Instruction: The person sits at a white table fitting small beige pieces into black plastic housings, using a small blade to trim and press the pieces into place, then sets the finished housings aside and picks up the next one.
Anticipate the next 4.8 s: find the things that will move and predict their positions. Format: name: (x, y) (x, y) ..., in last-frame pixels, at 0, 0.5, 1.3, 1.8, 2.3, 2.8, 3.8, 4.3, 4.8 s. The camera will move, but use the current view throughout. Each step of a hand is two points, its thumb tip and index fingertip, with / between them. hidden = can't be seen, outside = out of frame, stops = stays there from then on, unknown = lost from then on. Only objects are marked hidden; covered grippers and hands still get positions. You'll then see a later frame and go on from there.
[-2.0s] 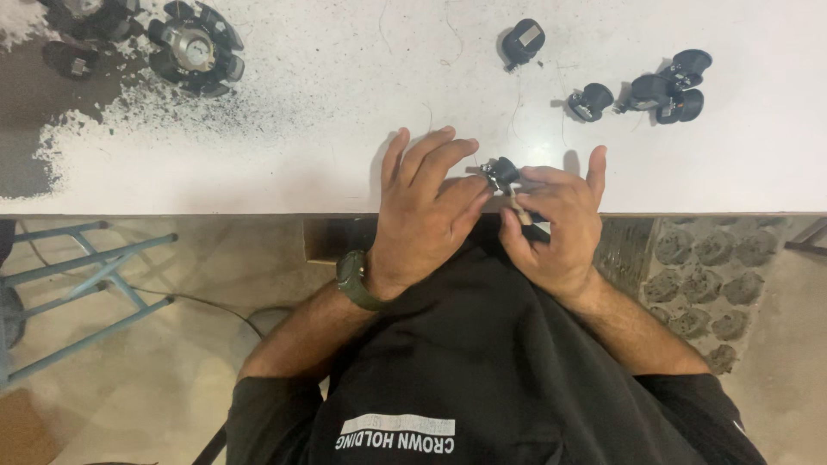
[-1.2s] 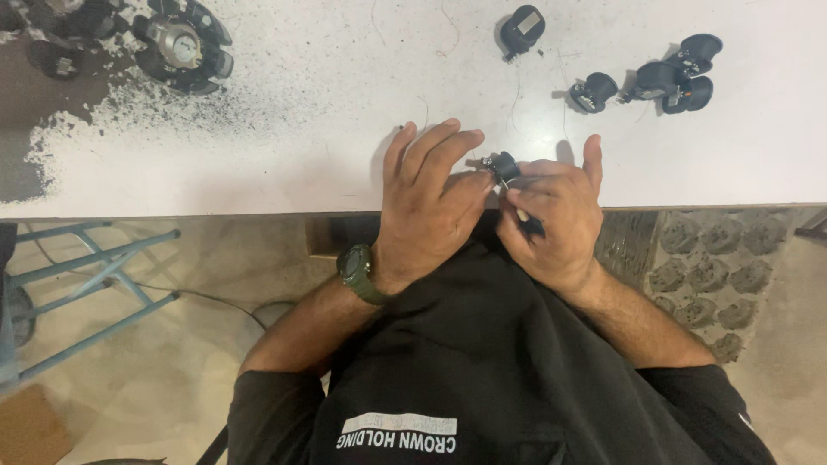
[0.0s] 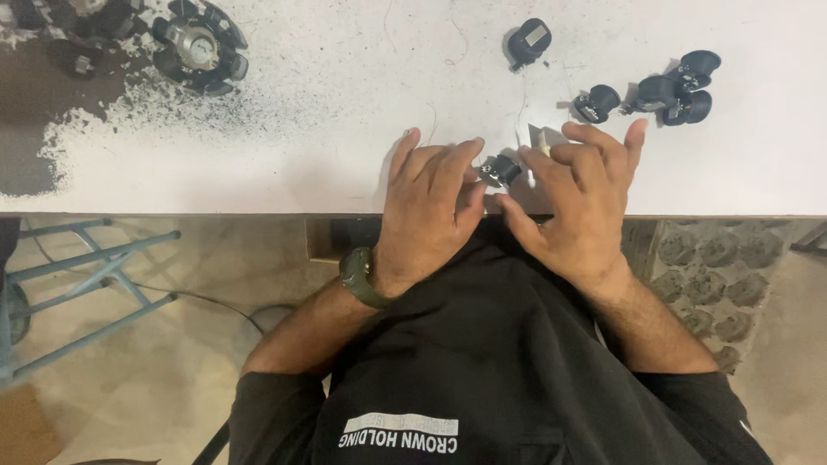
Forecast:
small blade with beige taped grip: (539, 143) (532, 157) (533, 153) (528, 213) (530, 216) (615, 146) (547, 140) (544, 160) (552, 164)
small black plastic bobbin: (500, 171) (506, 181) (506, 180) (512, 184) (514, 185) (605, 122) hidden hidden hidden
small black plastic bobbin: (527, 41) (527, 41) (527, 41) (527, 41) (527, 41) (527, 41) (506, 181) (520, 183) (513, 183)
left hand: (480, 190)/(477, 149) (482, 190)/(482, 179) (480, 190)/(477, 180) (493, 194)/(482, 190) (494, 196)/(484, 193) (516, 79)/(499, 13) (499, 165)/(500, 162) (503, 211)/(510, 189) (494, 214)/(501, 194)
right hand: (507, 199)/(526, 161) (501, 202)/(517, 175) (513, 202)/(521, 169) (519, 214)/(535, 205) (521, 208)/(531, 208) (610, 147)/(621, 134) (512, 200)/(529, 162) (512, 202)/(538, 179) (522, 207)/(535, 185)

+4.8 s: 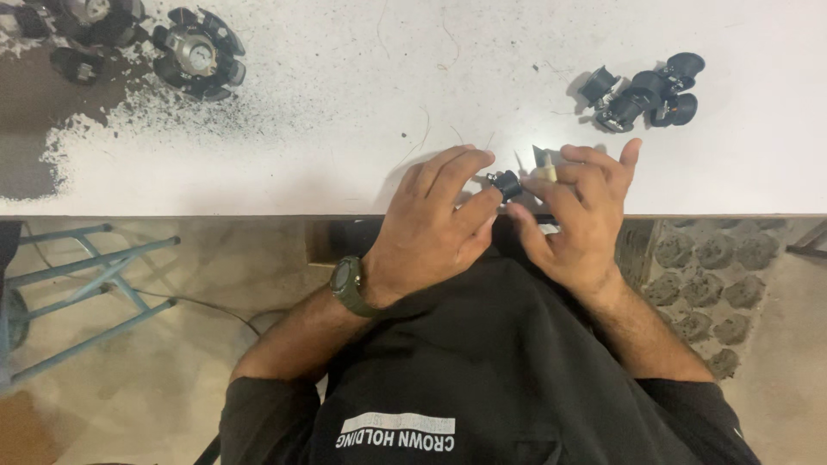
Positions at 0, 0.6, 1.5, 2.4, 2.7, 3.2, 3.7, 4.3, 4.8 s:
small blade with beige taped grip: (544, 165) (522, 215) (519, 222) (518, 216) (519, 215) (515, 211) (521, 216) (535, 151) (530, 158)
left hand: (487, 215)/(493, 195) (485, 207)/(486, 190) (488, 200)/(486, 193) (495, 202)/(495, 194) (485, 197)/(483, 190) (481, 199)/(485, 194) (477, 202)/(477, 194) (480, 190)/(478, 177) (484, 216)/(485, 199)
right hand: (515, 208)/(527, 187) (513, 212)/(527, 211) (510, 213)/(521, 215) (512, 212)/(524, 214) (513, 211)/(524, 213) (512, 211)/(522, 215) (513, 204)/(518, 206) (508, 192)/(522, 166) (503, 199)/(520, 176)

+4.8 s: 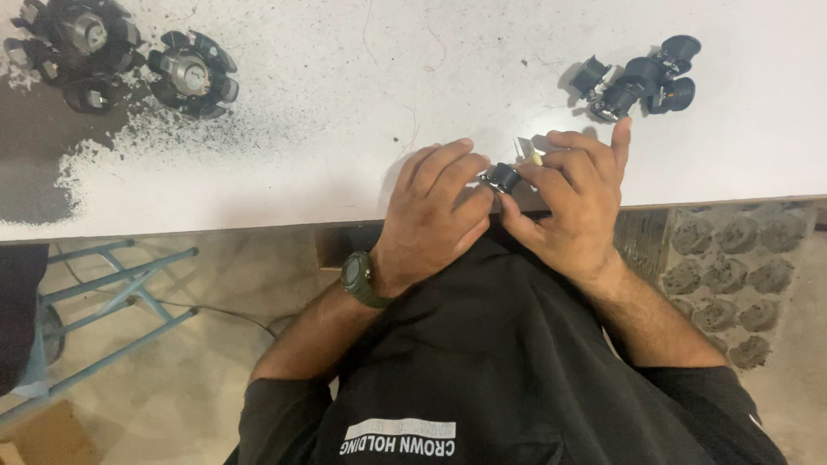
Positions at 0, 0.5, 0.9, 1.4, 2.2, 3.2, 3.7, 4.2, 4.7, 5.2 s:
small blade with beige taped grip: (530, 152) (529, 154) (531, 149) (528, 210) (533, 193) (418, 216) (356, 228) (589, 90) (610, 110) (574, 153)
small black plastic bobbin: (501, 178) (503, 181) (501, 180) (505, 178) (518, 166) hidden hidden hidden hidden hidden
round black stator with metal hub: (191, 75) (191, 75) (191, 75) (191, 75) (191, 75) (191, 75) (187, 57) (392, 34) (453, 93) (499, 139)
left hand: (485, 214)/(484, 197) (488, 208)/(488, 194) (478, 191)/(468, 185) (488, 192)/(473, 188) (498, 193)/(487, 181) (274, 183)/(270, 182) (253, 65)/(140, 17) (258, 40)/outside (499, 127)/(473, 15) (513, 164)/(521, 136)
right hand: (504, 196)/(519, 172) (504, 197)/(521, 174) (513, 198)/(519, 168) (518, 203)/(527, 196) (536, 193)/(529, 184) unknown

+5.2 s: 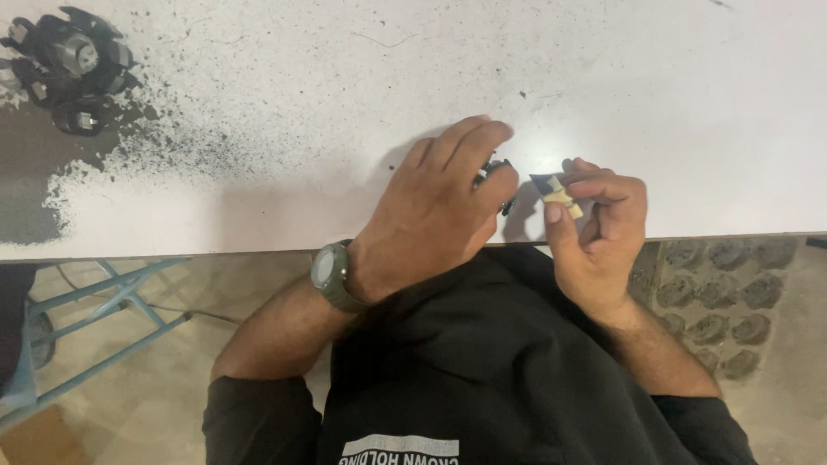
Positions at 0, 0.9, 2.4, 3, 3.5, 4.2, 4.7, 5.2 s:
small blade with beige taped grip: (556, 194) (514, 217) (515, 221) (525, 207) (524, 205) (509, 220) (517, 220) (512, 231)
round black stator with metal hub: (481, 185) (473, 200) (466, 206) (474, 208) (476, 207) (484, 211) stops
left hand: (496, 205)/(503, 182) (481, 203)/(478, 189) (459, 190)/(447, 181) (471, 204)/(462, 183) (460, 203)/(470, 186) (468, 204)/(464, 186) (469, 220)/(468, 203) (475, 204)/(471, 190)
right hand: (550, 205)/(578, 187) (505, 215)/(519, 207) (513, 217)/(522, 209) (510, 198)/(524, 191) (508, 198)/(523, 189) (499, 216)/(508, 209) (507, 216)/(517, 210) (501, 225)/(511, 223)

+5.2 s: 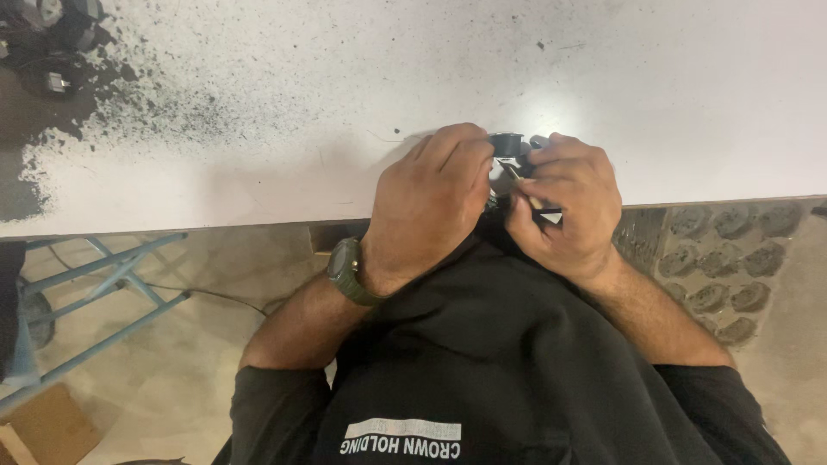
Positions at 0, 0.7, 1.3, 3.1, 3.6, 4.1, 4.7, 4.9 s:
small blade with beige taped grip: (529, 194) (527, 197) (531, 195) (694, 84) (689, 88) (704, 123) (603, 186) (585, 193)
round black stator with metal hub: (503, 176) (504, 175) (506, 177) (672, 88) (662, 90) (671, 104) stops
round black stator with metal hub: (41, 10) (41, 10) (41, 10) hidden (557, 131) (557, 131) (524, 185) (525, 184)
left hand: (489, 164)/(486, 149) (485, 169)/(482, 152) (482, 185)/(480, 168) unknown
right hand: (516, 188)/(528, 184) (516, 191)/(531, 189) (518, 188)/(532, 183) (699, 122)/(705, 106) (680, 108)/(693, 92) (693, 139)/(741, 122) (599, 191)/(621, 187) (571, 184)/(586, 178)

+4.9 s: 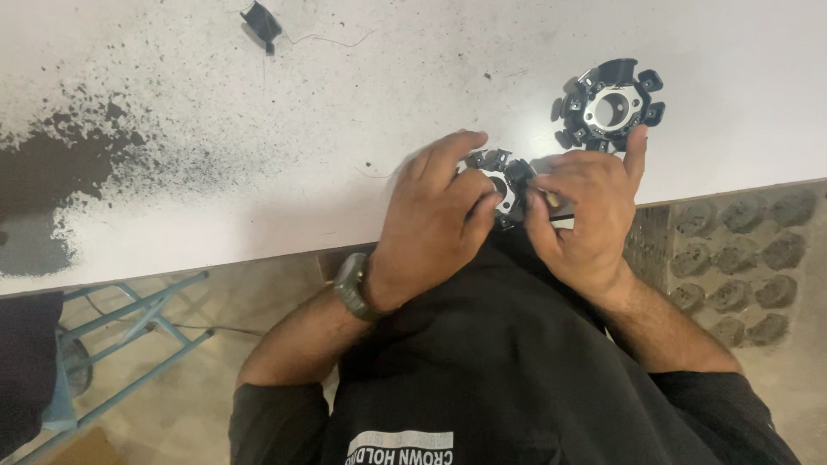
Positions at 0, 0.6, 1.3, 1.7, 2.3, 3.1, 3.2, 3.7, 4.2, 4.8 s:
small blade with beige taped grip: (548, 195) (538, 197) (522, 204) (527, 202) (520, 196) (537, 186) (539, 188) (534, 183) (519, 204) (522, 207)
left hand: (494, 202)/(479, 188) (494, 207)/(492, 176) (482, 193)/(479, 182) (494, 187)/(483, 176) (484, 185)/(484, 173) (481, 177)/(479, 159) (479, 173)/(476, 158) (473, 190)/(478, 173) (481, 177)/(477, 167) (477, 184)/(472, 173)
right hand: (535, 189)/(544, 181) (525, 192)/(538, 183) (515, 201)/(520, 193) (520, 197)/(527, 190) (521, 197)/(521, 195) (528, 183)/(536, 177) (526, 182)/(535, 176) (522, 177)/(530, 169) (513, 200)/(519, 195) (512, 204)/(520, 198)

